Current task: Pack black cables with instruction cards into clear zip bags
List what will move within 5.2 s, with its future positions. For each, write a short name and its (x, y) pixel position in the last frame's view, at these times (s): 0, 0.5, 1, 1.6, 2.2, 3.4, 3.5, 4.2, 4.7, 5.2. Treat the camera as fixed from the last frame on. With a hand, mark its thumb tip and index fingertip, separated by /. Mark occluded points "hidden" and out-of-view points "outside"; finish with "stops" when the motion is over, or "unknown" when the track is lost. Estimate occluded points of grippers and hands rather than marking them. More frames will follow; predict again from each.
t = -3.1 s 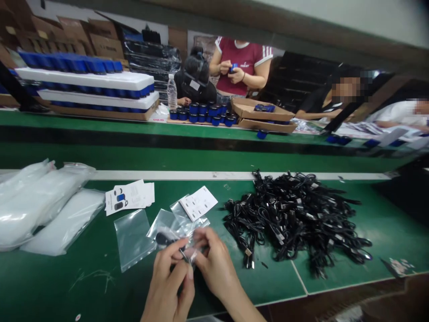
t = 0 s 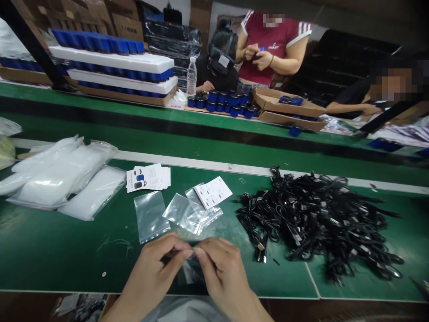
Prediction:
clear zip bag: (205, 211) (201, 206) (189, 230) (196, 247) (187, 245) (164, 237) (164, 238) (158, 224) (151, 208) (169, 210)
white instruction card: (214, 192) (214, 192) (214, 192) (214, 192) (214, 192) (208, 191) (208, 191) (204, 202) (178, 247) (198, 248)
right hand: (197, 252)/(192, 263) (208, 228)/(200, 219) (198, 233)/(195, 227) (195, 251)/(203, 259) (196, 259)/(192, 266) (199, 203)/(208, 181) (200, 204)/(209, 182) (213, 206)/(209, 212) (184, 244)/(192, 222) (198, 248)/(192, 249)

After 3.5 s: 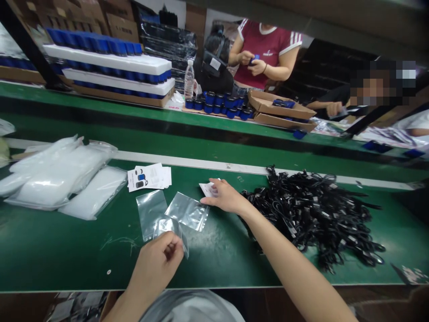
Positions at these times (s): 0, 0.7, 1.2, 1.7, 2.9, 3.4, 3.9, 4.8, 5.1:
clear zip bag: (170, 233) (165, 219) (157, 204) (174, 206) (194, 223) (194, 217) (197, 215) (208, 224) (211, 246)
white instruction card: (208, 189) (206, 199) (183, 241) (202, 241) (187, 222) (189, 216) (190, 213) (201, 220) (204, 248)
coiled black USB cable: hidden hidden hidden hidden hidden (266, 212) (205, 233) (208, 228) (205, 248)
left hand: (180, 243)/(178, 255) (174, 221)/(174, 232) (158, 212)/(161, 217) (172, 215)/(171, 224) (201, 241)/(200, 244) (202, 232)/(200, 242) (201, 236)/(202, 240) (208, 247)/(212, 256) (210, 254)/(212, 246)
right hand: (201, 201)/(209, 180) (215, 202)/(211, 208) (189, 239)/(195, 218) (203, 241)/(197, 242) (219, 229)/(214, 224) (258, 216)/(254, 214) (211, 239)/(200, 229) (216, 233)/(216, 244) (210, 239)/(213, 244)

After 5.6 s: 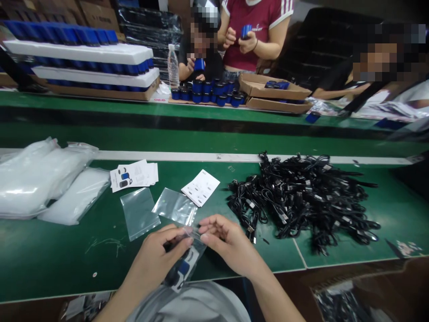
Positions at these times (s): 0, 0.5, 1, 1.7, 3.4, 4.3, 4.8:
clear zip bag: (186, 259) (181, 257) (181, 250) (184, 254) hidden hidden hidden
clear zip bag: (175, 207) (175, 207) (175, 207) (175, 207) (175, 207) (172, 208) (179, 221)
white instruction card: (184, 267) (181, 261) (181, 257) (184, 260) hidden hidden hidden
coiled black USB cable: (179, 266) (175, 261) (176, 255) (182, 257) hidden hidden hidden
left hand: (191, 240)/(193, 239) (177, 233)/(179, 241) (174, 230)/(178, 236) (177, 233)/(183, 238) (137, 269)/(137, 265) (179, 220)/(190, 215) (172, 242)/(186, 232)
right hand: (200, 236)/(199, 227) (198, 235)/(199, 245) (194, 232)/(194, 243) (192, 231)/(191, 237) (203, 199)/(198, 196) (200, 223)/(193, 220) (192, 223)/(190, 232)

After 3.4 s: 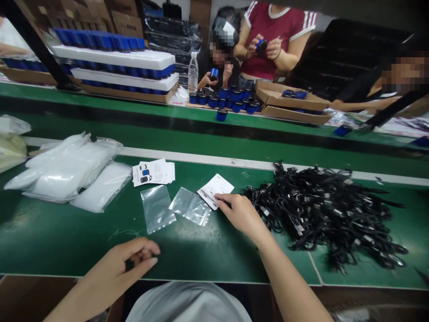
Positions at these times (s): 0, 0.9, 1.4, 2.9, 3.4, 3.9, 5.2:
clear zip bag: (190, 207) (189, 205) (199, 218) (197, 231) (202, 233) (204, 232) (199, 222)
left hand: (158, 259)/(156, 256) (194, 219)/(204, 215) (189, 238)/(202, 231) (200, 235)/(200, 233) (200, 241)/(205, 241) (200, 240)/(206, 245) (197, 240)/(190, 258)
right hand: (219, 201)/(214, 197) (217, 223)/(209, 220) (210, 222)/(207, 231) (209, 235)/(205, 246) (205, 238)/(200, 249) (203, 238)/(197, 247) (206, 241)/(199, 241)

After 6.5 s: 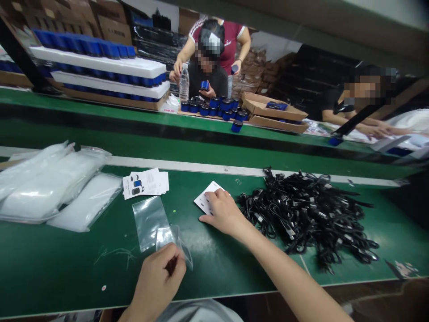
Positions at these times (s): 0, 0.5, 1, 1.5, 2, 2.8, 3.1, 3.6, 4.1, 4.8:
clear zip bag: (173, 242) (173, 240) (174, 242) (173, 241) (174, 243) (169, 225) (177, 217) (160, 217) (164, 218) (195, 229)
white instruction card: (208, 197) (207, 198) (209, 191) (202, 197) (201, 198) (193, 213) (189, 241) (186, 249) (211, 250) (203, 239)
left hand: (180, 254)/(178, 271) (181, 253)/(179, 269) (183, 251)/(179, 270) (183, 253)/(178, 271) (184, 250)/(178, 270) (174, 226)/(178, 230) (178, 222)/(176, 227) (162, 224)/(166, 234) (174, 229)/(174, 245) (200, 249)/(198, 262)
right hand: (201, 217)/(205, 196) (206, 209)/(206, 195) (209, 199)/(207, 202) (195, 203)/(202, 195) (195, 217)/(197, 196) (212, 219)/(203, 221) (206, 245)/(207, 255) (196, 255)/(204, 230) (211, 254)/(205, 261) (212, 256)/(208, 275)

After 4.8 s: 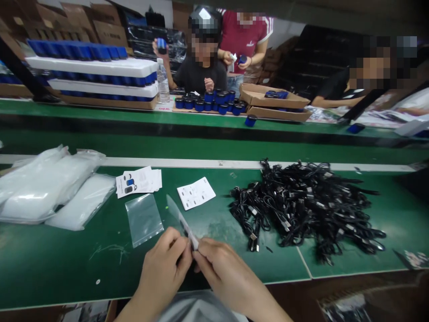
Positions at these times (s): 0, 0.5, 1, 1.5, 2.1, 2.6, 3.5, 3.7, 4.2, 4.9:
clear zip bag: (182, 224) (177, 233) (179, 231) (180, 226) (183, 228) (183, 239) (190, 256) (189, 256) (185, 258) (188, 251)
white instruction card: (189, 234) (174, 232) (176, 229) (178, 224) (178, 223) (178, 235) (181, 246) (180, 249) (181, 260) (187, 255)
coiled black USB cable: hidden hidden (242, 216) (197, 240) (201, 246) (191, 241) (185, 253) (181, 252) (183, 258) (188, 254)
left hand: (187, 244)/(185, 256) (190, 246)/(188, 258) (192, 238)/(190, 251) (188, 238)/(188, 248) (190, 249)/(194, 256) (194, 257)/(199, 266) (159, 238)/(169, 241) (181, 244)/(183, 258) (190, 252)/(190, 251) (179, 236)/(183, 241)
right hand: (197, 250)/(192, 269) (211, 231)/(207, 227) (244, 216)/(241, 214) (207, 246)/(195, 247) (215, 266)/(193, 246) (200, 242)/(204, 241) (204, 254)/(211, 262) (193, 252)/(216, 259) (196, 248)/(198, 249) (208, 235)/(207, 245)

